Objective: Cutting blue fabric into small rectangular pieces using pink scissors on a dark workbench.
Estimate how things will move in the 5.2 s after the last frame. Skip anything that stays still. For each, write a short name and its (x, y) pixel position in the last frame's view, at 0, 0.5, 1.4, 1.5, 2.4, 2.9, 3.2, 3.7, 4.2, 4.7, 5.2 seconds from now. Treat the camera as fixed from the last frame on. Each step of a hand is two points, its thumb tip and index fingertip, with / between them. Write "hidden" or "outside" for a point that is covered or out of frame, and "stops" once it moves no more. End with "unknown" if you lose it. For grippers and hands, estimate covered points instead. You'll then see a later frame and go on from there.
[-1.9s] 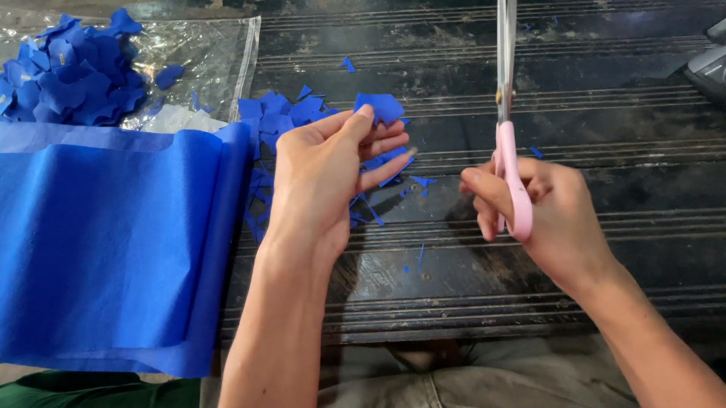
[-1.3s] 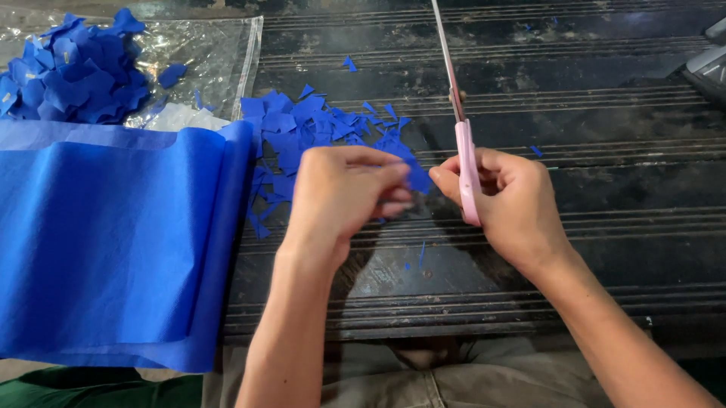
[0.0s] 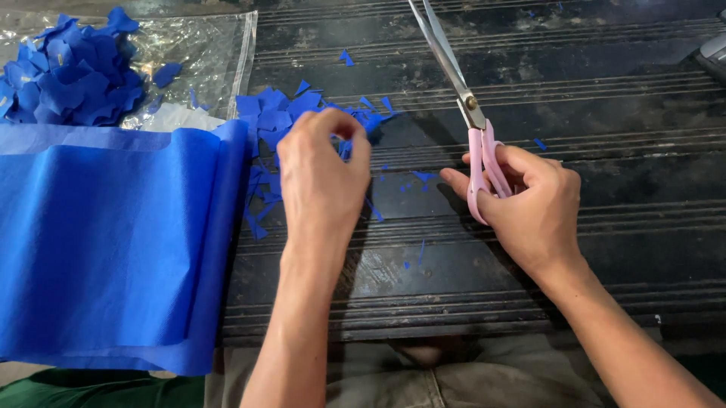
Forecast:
pink-handled scissors: (473, 111) (472, 110) (466, 114) (464, 117) (447, 147) (449, 155) (450, 149) (492, 43) (471, 58) (498, 34) (457, 121)
blue fabric square: hidden (299, 91) (312, 97) (323, 124) (370, 99) (365, 86) (370, 97) (420, 105) (421, 108) (427, 98) (371, 79)
left hand: (354, 132)/(361, 139) (272, 99)/(280, 101) (312, 86)/(307, 131) (308, 68)/(291, 162) (365, 91)/(358, 91) (349, 79)/(367, 79) (346, 93)/(354, 107) (409, 117)/(409, 78) (405, 108)/(397, 71) (432, 122)/(404, 81) (374, 98)/(374, 93)
right hand: (446, 174)/(471, 168) (443, 173)/(471, 174) (442, 178)/(473, 181) (439, 180)/(468, 182) (442, 210)/(477, 242) (447, 217)/(468, 248) (446, 210)/(473, 241) (456, 103)/(490, 157) (439, 124)/(448, 132) (456, 95)/(481, 136) (441, 184)/(451, 214)

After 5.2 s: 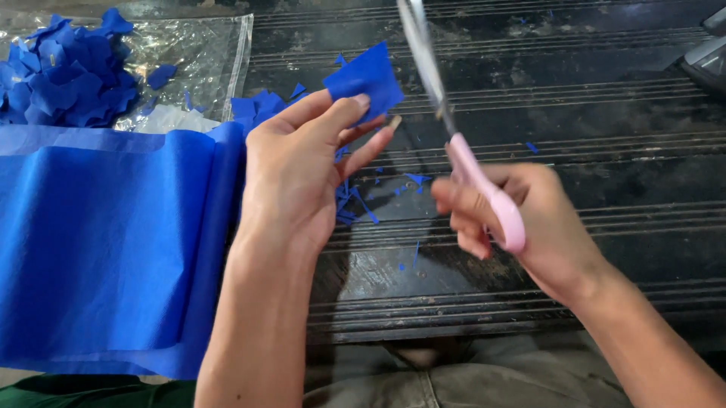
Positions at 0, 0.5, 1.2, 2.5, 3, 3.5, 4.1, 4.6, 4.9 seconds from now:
pink-handled scissors: (449, 125) (426, 169) (427, 163) (432, 167) (426, 172) (447, 142) (437, 139) (422, 164) (424, 161)
blue fabric square: (365, 83) (361, 87) (376, 88) (376, 90) (369, 97) (341, 116) (353, 87) (366, 90) (370, 92)
left hand: (368, 101)/(368, 97) (366, 96)/(348, 96) (384, 95)/(375, 98) (385, 96)/(383, 100) (379, 105)/(376, 111) (359, 125)/(354, 129) (363, 100)/(332, 138) (378, 103)/(379, 114) (384, 104)/(384, 114)
right hand: (435, 187)/(444, 216) (443, 230)/(440, 259) (448, 217)/(444, 255) (437, 225)/(451, 261) (427, 234)/(449, 266) (456, 202)/(479, 234) (423, 208)/(449, 224) (429, 220)/(443, 250) (431, 212)/(453, 251)

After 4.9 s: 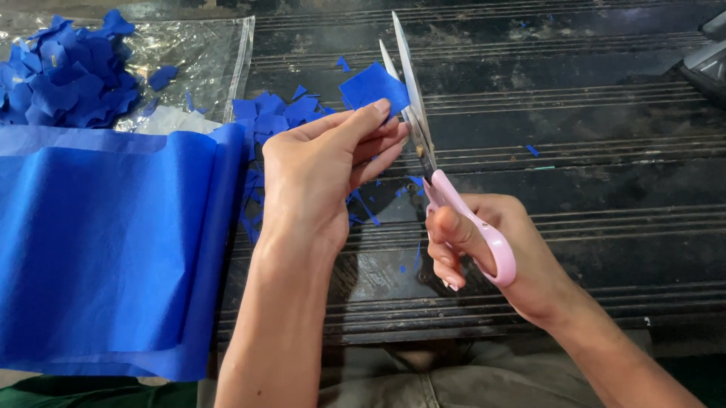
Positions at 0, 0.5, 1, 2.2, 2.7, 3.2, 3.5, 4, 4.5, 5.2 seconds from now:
pink-handled scissors: (428, 161) (427, 163) (427, 167) (423, 167) (427, 167) (422, 176) stops
blue fabric square: (374, 92) (375, 93) (373, 95) (372, 94) (370, 92) (359, 92) (362, 88) (371, 93) stops
left hand: (388, 104)/(388, 114) (391, 105)/(391, 115) (390, 110)/(388, 118) (388, 103)/(386, 116) (374, 106)/(376, 108) (363, 118)/(349, 110) (365, 110)/(362, 109) (371, 110)/(373, 117) (374, 111)/(376, 118) (376, 112)/(380, 118)
right hand: (435, 212)/(456, 251) (433, 215)/(455, 251) (431, 220)/(459, 257) (428, 220)/(446, 254) (437, 220)/(454, 251) (434, 230)/(457, 256) stops

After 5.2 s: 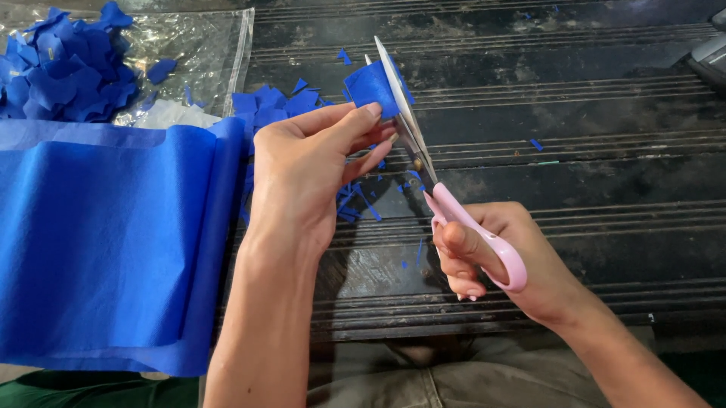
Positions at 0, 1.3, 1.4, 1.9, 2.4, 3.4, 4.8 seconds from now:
pink-handled scissors: (425, 172) (424, 177) (424, 177) (424, 177) (425, 180) (445, 163) (431, 170)
blue fabric square: (377, 90) (373, 89) (374, 89) (372, 91) (370, 90) (356, 91) (390, 83)
left hand: (377, 107)/(382, 113) (367, 100)/(365, 107) (370, 101)/(369, 106) (362, 96)/(362, 103) (359, 97)/(360, 102) (348, 103)/(351, 98) (376, 96)/(375, 96)
right hand: (440, 226)/(460, 259) (431, 236)/(461, 262) (433, 236)/(452, 261) (432, 238)/(448, 256) (433, 239)/(454, 259) (446, 211)/(477, 253) (452, 229)/(459, 258)

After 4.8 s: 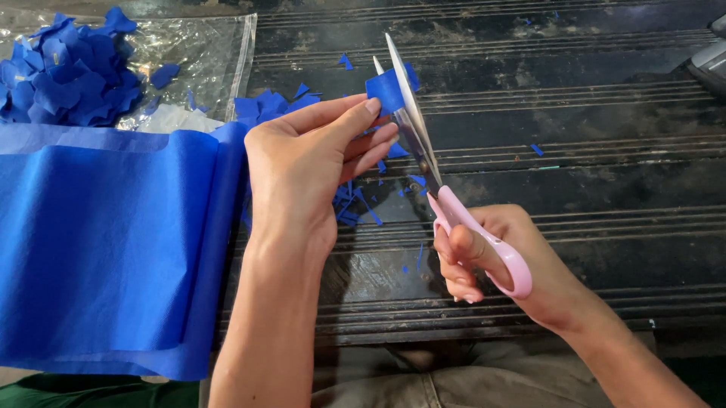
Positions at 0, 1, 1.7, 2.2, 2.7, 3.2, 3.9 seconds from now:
left hand: (376, 103)/(375, 103) (390, 104)/(385, 105) (392, 106)/(386, 104) (390, 104)/(385, 105) (361, 96)/(356, 91) (375, 101)/(366, 93) (382, 99)/(375, 93)
right hand: (452, 234)/(459, 263) (443, 223)/(457, 259) (436, 223)/(459, 259) (430, 220)/(462, 257) (439, 240)/(455, 265) (432, 234)/(461, 257) (449, 228)/(459, 260)

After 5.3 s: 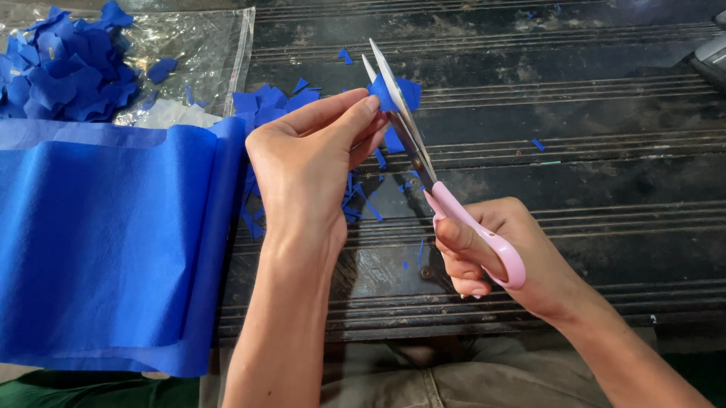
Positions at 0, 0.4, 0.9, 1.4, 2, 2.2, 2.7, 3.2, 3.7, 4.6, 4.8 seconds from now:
pink-handled scissors: (424, 171) (426, 174) (462, 75) (439, 90) (433, 95) (441, 91) (446, 92) (420, 105) (425, 153) (419, 158) (420, 163)
blue fabric square: (394, 94) (387, 89) (383, 109) (396, 131) (390, 142) (385, 142) (378, 137) (371, 142) (370, 127) (365, 106) (366, 110)
left hand: (378, 99)/(372, 95) (369, 97)/(351, 83) (382, 132)/(378, 128) (400, 154)/(393, 151) (387, 142)/(392, 150) (381, 141)/(390, 150) (372, 138)/(380, 147) (372, 138)/(374, 145) (377, 129)/(361, 120) (373, 107)/(367, 112) (377, 110)/(373, 116)
right hand: (432, 223)/(473, 252) (436, 234)/(458, 255) (415, 142)/(437, 143) (403, 145)/(422, 145) (399, 150)/(419, 151) (407, 147)/(425, 152) (405, 147)/(424, 151) (399, 169)/(414, 158) (409, 213)/(444, 231) (431, 200)/(466, 236) (432, 206)/(462, 232)

